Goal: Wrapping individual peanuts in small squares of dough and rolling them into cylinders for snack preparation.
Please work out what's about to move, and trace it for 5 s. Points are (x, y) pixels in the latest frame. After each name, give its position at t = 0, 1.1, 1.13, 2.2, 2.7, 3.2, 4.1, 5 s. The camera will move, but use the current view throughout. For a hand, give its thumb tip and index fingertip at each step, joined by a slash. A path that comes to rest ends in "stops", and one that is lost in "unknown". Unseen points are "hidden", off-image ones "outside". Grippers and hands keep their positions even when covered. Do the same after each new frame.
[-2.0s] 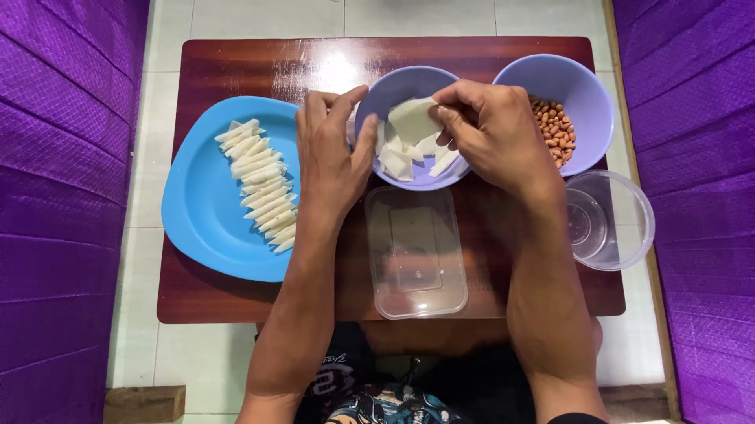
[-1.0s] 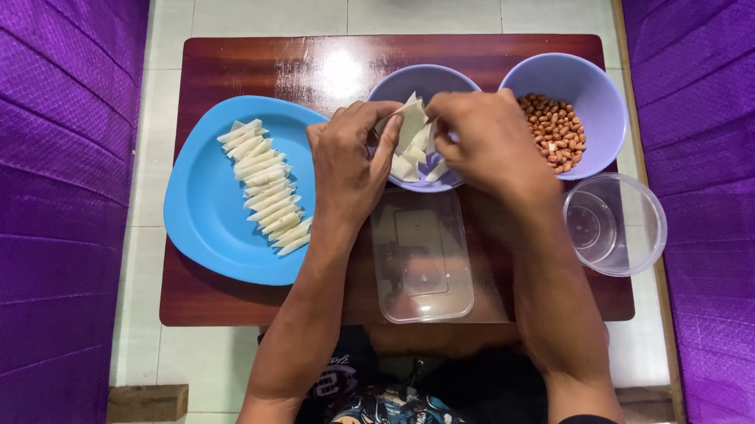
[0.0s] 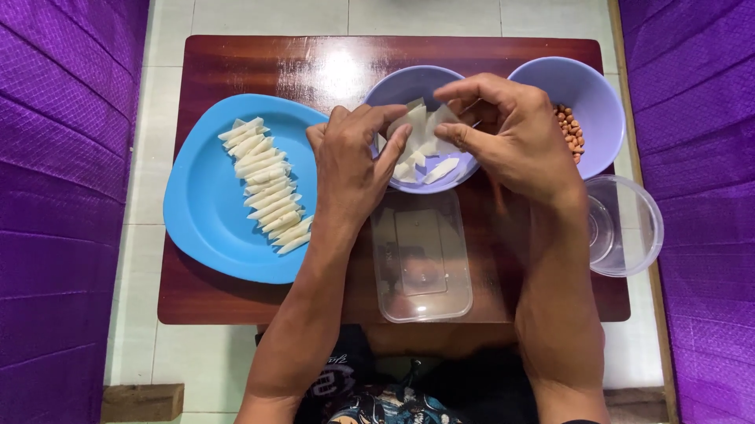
small white dough square: (434, 127) (419, 135) (419, 133) (420, 163) (425, 163) (424, 164) (427, 152) (428, 154)
left hand: (409, 128)/(406, 114) (418, 128)/(419, 118) (417, 127)/(419, 114) (429, 143)/(429, 138) (422, 146)/(432, 141) (427, 150)/(431, 143) (419, 143)/(422, 138) (423, 147)/(425, 146)
right hand: (436, 136)/(434, 98) (427, 135)/(426, 123) (428, 135)/(426, 123) (438, 166)/(437, 165) (440, 161)/(436, 166) (441, 149)/(431, 160) (443, 152)/(439, 133) (437, 158)/(432, 143)

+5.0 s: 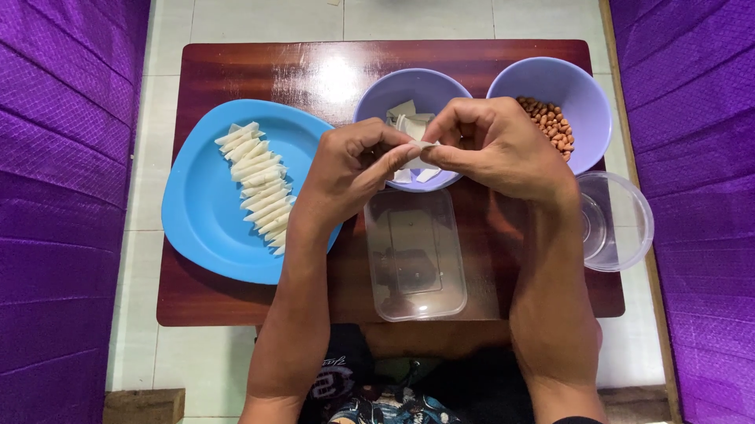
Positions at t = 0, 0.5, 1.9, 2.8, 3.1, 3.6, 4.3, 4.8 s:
small white dough square: (420, 154) (422, 144) (416, 143) (437, 188) (424, 246) (414, 265) (422, 272) (422, 272)
left hand: (414, 147)/(417, 146) (403, 141)/(410, 133) (405, 145)/(408, 133) (432, 180)/(434, 171) (404, 260)/(407, 245) (405, 262)/(402, 259) (495, 153)/(500, 144) (498, 158)/(501, 147)
right hand: (429, 158)/(424, 143) (434, 137)/(427, 126) (431, 147)/(425, 101) (453, 194)/(448, 161) (449, 263)/(438, 242) (420, 284)/(423, 279) (547, 149)/(534, 132) (533, 138)/(529, 113)

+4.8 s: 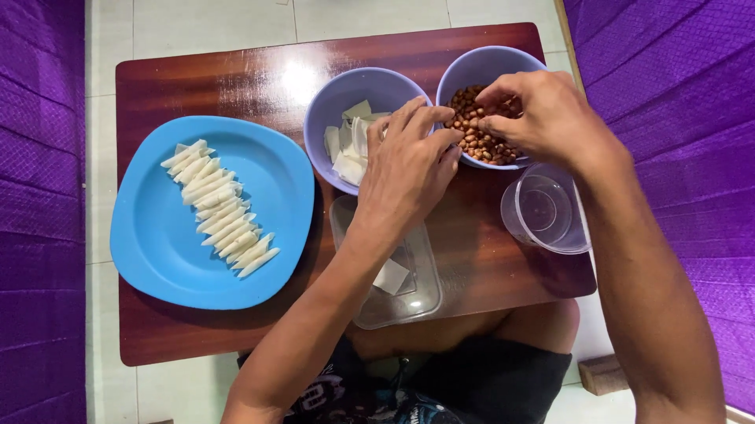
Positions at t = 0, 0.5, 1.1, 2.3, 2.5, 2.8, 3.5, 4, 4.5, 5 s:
small white dough square: (390, 277) (390, 277) (390, 277) (380, 262) (379, 261) (380, 260) (386, 258) (390, 258) stops
left hand: (454, 153)/(456, 141) (456, 153)/(456, 143) (447, 166)/(456, 151) (380, 280)/(378, 278) (379, 278)/(378, 277) (378, 277)/(380, 274) (381, 276)/(382, 274) stops
right hand: (491, 126)/(485, 99) (513, 128)/(498, 109) (482, 227)/(461, 207) (394, 279)/(389, 266) (391, 279)/(386, 266) (391, 275)/(386, 272) (390, 275)/(389, 273) (390, 273)/(390, 270) (392, 276)/(391, 275) (394, 273)/(393, 266)

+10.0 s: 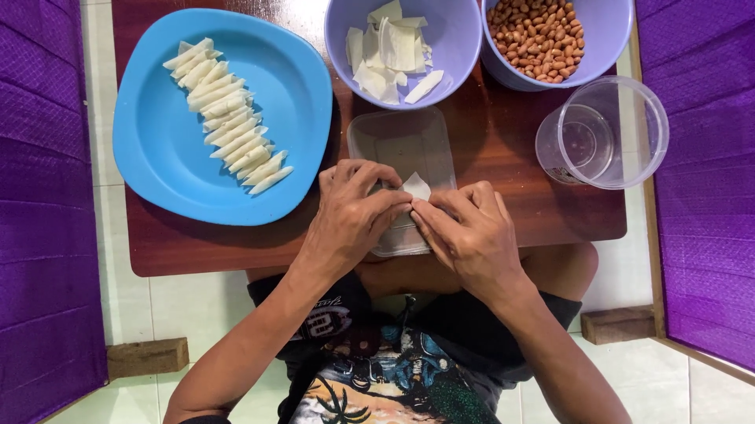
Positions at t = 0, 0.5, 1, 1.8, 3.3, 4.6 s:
small white dough square: (415, 188) (417, 186) (417, 186) (418, 185) (413, 187) (411, 166)
left hand: (409, 202)/(409, 202) (408, 201)/(412, 198) (408, 199)/(405, 198) (412, 193)/(410, 192) (410, 188)/(407, 187) (415, 175)/(408, 159)
right hand: (420, 211)/(415, 205) (416, 201)/(415, 195) (416, 203)/(416, 199) (416, 198)/(418, 193) (418, 189)/(417, 185) (427, 178)/(407, 166)

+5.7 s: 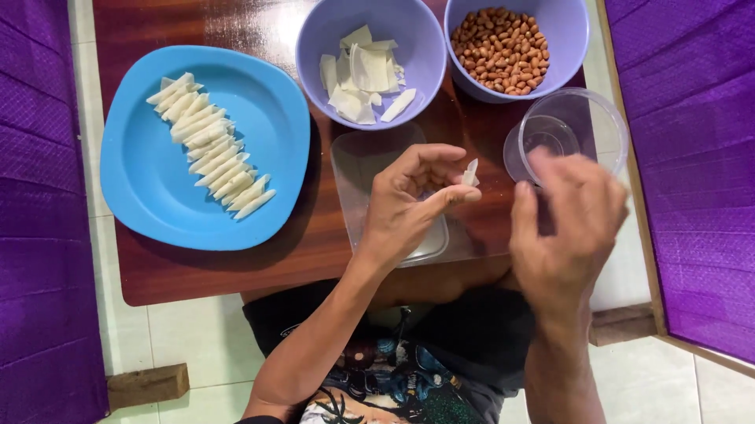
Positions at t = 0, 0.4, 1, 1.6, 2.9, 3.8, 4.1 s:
small white dough square: (470, 175) (443, 194) (363, 238) (254, 231) (215, 197) (216, 188) (216, 188)
left hand: (469, 196)/(463, 156) (450, 213)/(434, 170) (381, 255)/(370, 222) (241, 239)/(245, 227) (203, 203)/(201, 201) (361, 215)/(339, 183) (362, 217)/(344, 186)
right hand: (520, 188)/(531, 154) (458, 209)/(446, 199) (375, 243)/(368, 252) (268, 229)/(256, 231) (220, 175)/(221, 188) (374, 244)/(367, 204) (379, 225)/(381, 181)

